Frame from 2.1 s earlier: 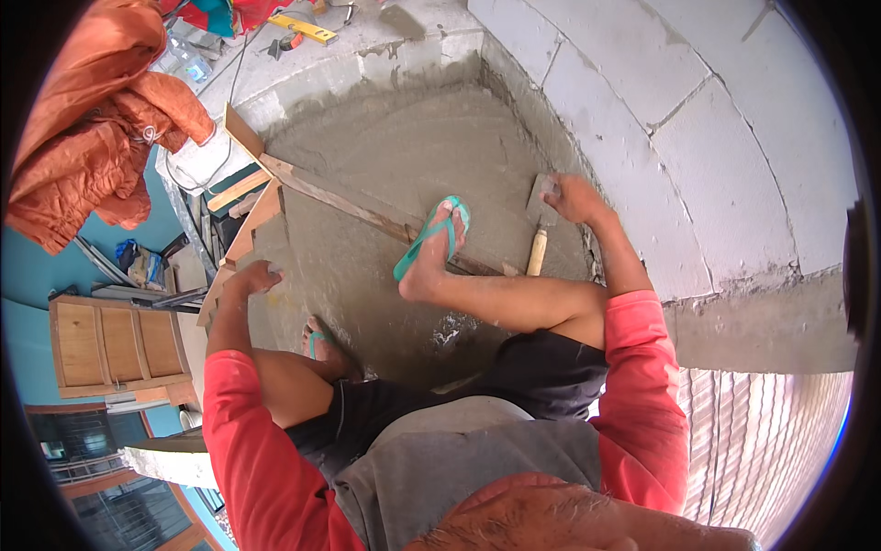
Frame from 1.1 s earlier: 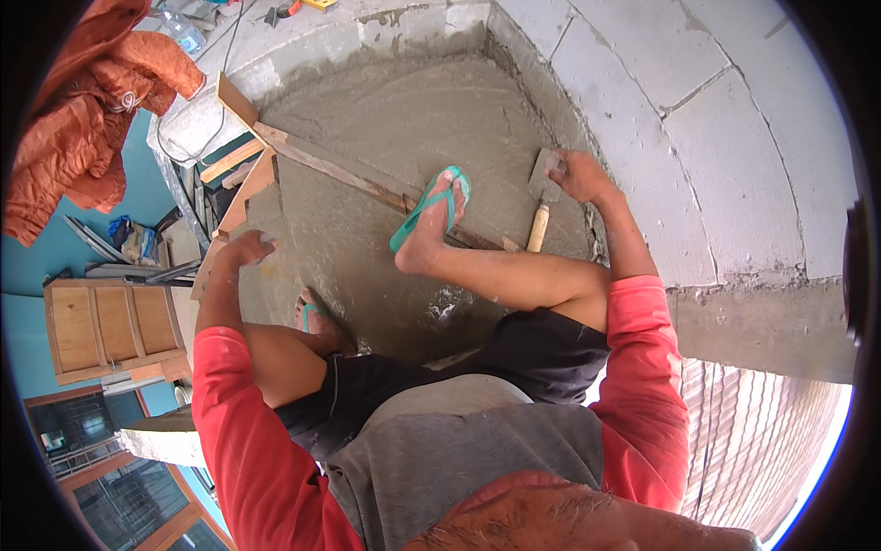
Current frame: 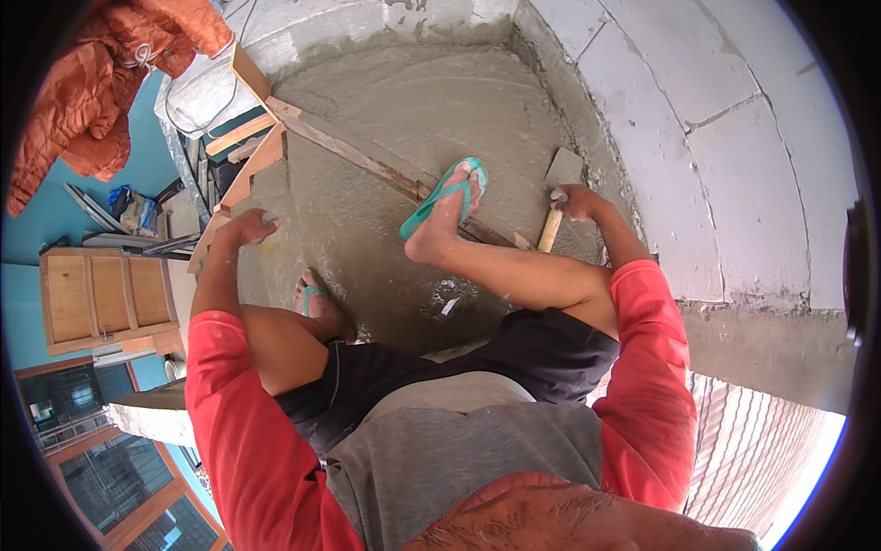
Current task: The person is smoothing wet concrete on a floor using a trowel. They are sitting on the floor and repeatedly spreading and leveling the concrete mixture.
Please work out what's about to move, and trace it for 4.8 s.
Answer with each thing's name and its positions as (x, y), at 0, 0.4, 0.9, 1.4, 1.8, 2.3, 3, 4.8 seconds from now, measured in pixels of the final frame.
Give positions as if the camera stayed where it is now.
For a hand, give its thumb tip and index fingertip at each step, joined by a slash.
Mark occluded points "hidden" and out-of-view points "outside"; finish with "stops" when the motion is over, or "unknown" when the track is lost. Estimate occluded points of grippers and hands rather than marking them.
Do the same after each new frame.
left hand: (279, 225)/(267, 227) (276, 228)/(262, 223) (287, 223)/(270, 216) (280, 229)/(262, 222) (280, 227)/(263, 222) (277, 224)/(262, 227) (276, 224)/(260, 224) (267, 228)/(248, 232)
right hand: (555, 208)/(556, 198) (577, 187)/(579, 174) (588, 158)/(597, 166) (576, 171)/(589, 168) stops

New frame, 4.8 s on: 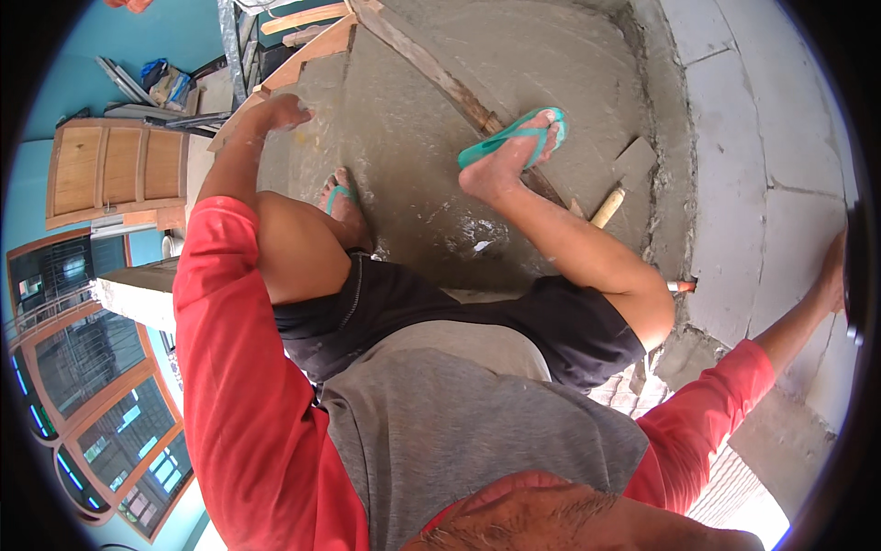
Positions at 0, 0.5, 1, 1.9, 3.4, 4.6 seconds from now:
left hand: (313, 115)/(290, 115) (277, 130)/(259, 139) (297, 162)/(279, 163) (392, 129)/(383, 120) (334, 115)/(312, 109) (331, 114)/(310, 112)

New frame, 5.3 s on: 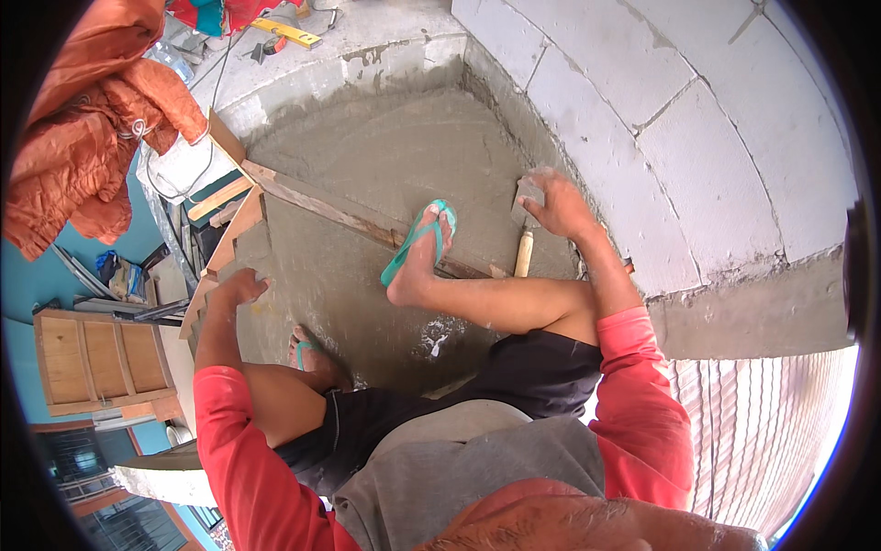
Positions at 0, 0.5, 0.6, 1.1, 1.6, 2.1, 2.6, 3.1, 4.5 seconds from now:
right hand: (526, 201)/(532, 178) (525, 201)/(530, 178) (526, 201)/(531, 178) (527, 201)/(532, 179) (527, 200)/(530, 180) (528, 200)/(531, 183) (544, 194)/(548, 176) (542, 191)/(545, 173) (535, 188)/(547, 183)

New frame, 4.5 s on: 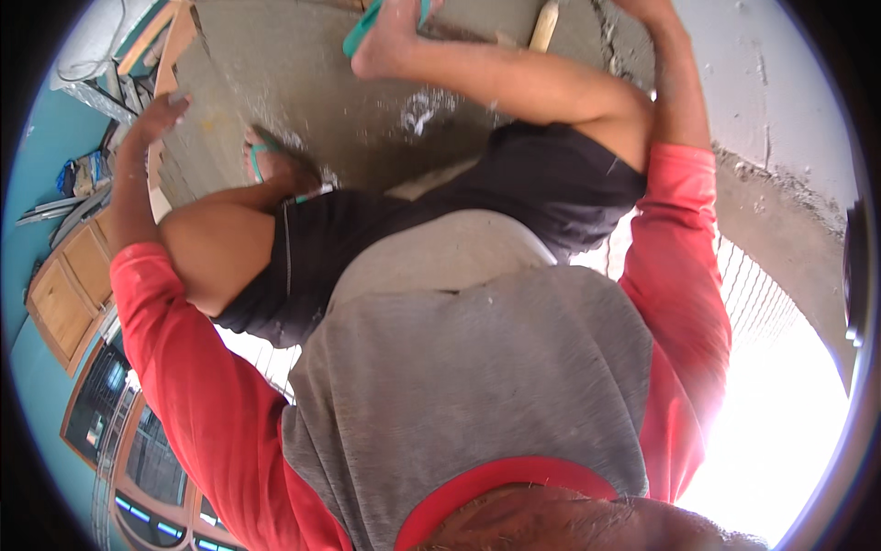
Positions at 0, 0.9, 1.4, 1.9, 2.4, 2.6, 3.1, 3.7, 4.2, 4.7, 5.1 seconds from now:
left hand: (190, 89)/(180, 97) (203, 78)/(198, 85) (199, 83)/(193, 90) (196, 90)/(183, 100) (203, 85)/(187, 87) (205, 85)/(187, 90) (204, 85)/(189, 90) (202, 98)/(186, 106) (197, 101)/(183, 118) stops

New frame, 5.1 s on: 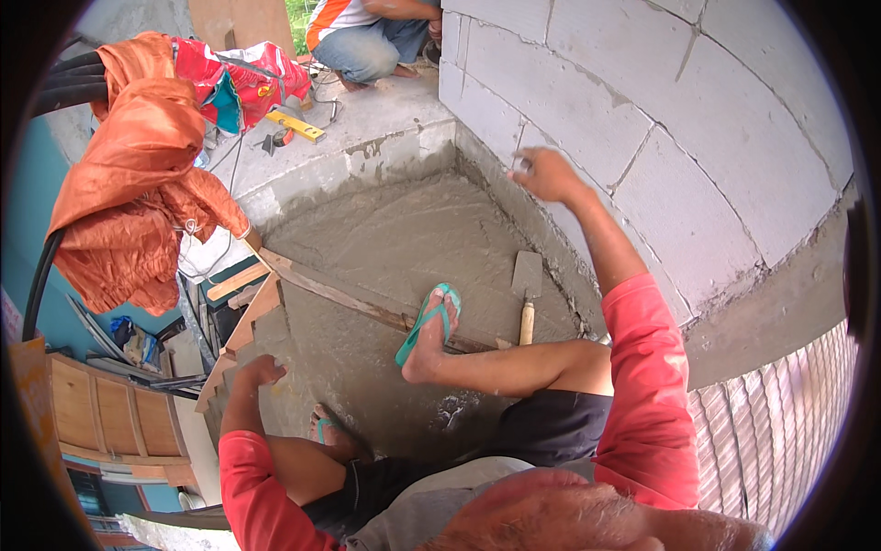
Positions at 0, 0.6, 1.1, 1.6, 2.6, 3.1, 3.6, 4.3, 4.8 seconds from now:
left hand: (286, 371)/(271, 378) (286, 368)/(270, 372) (288, 367)/(273, 373) (286, 366)/(272, 372) (287, 362)/(274, 368) (290, 361)/(274, 358) (289, 365)/(274, 365) stops
right hand: (512, 176)/(519, 155) (506, 260)/(511, 244) (514, 258)/(519, 242) (519, 257)/(525, 241) (536, 241)/(541, 224) (538, 235)/(548, 234) (574, 197)/(526, 168) (429, 320)/(410, 297) (389, 359)/(380, 346)

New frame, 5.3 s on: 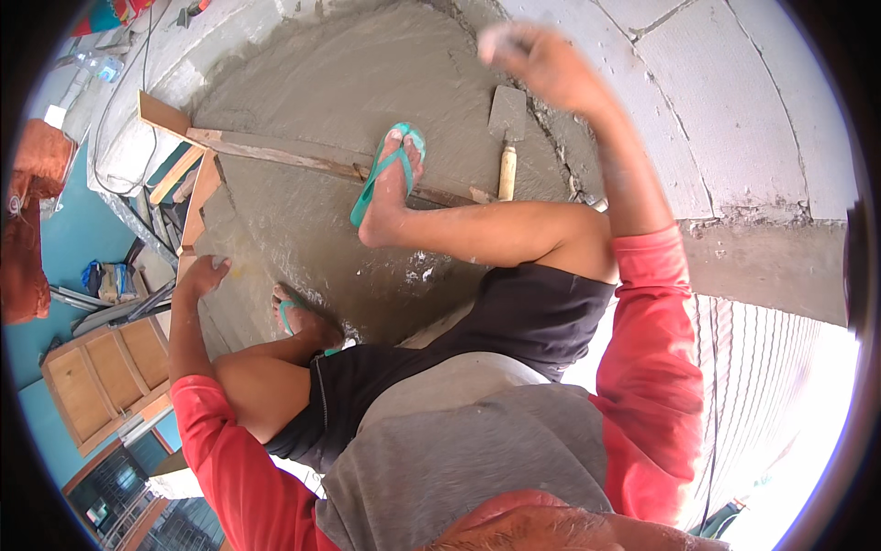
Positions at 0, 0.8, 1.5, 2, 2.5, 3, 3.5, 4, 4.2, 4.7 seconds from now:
metal trowel with wooden handle: (509, 141) (512, 142) (507, 136) (531, 226) (540, 242) (546, 261) (560, 255) (555, 251) (543, 241) (505, 183)
left hand: (228, 264)/(218, 269) (221, 277)/(213, 275) (223, 281)/(219, 283) (221, 283)/(218, 291) (227, 261)/(225, 263) (225, 260)/(224, 260) (221, 261)/(222, 261) (224, 259)/(223, 258) (224, 260)/(226, 262) (221, 267)/(221, 266)
right hand: (494, 56)/(489, 43) (502, 146)/(516, 149) (508, 158)/(526, 152) (533, 256)/(539, 250) (539, 272)/(543, 270) (549, 273)/(546, 277) (556, 264)/(553, 268) (547, 257)/(547, 265) (534, 252)/(535, 259) (504, 196)/(503, 196)

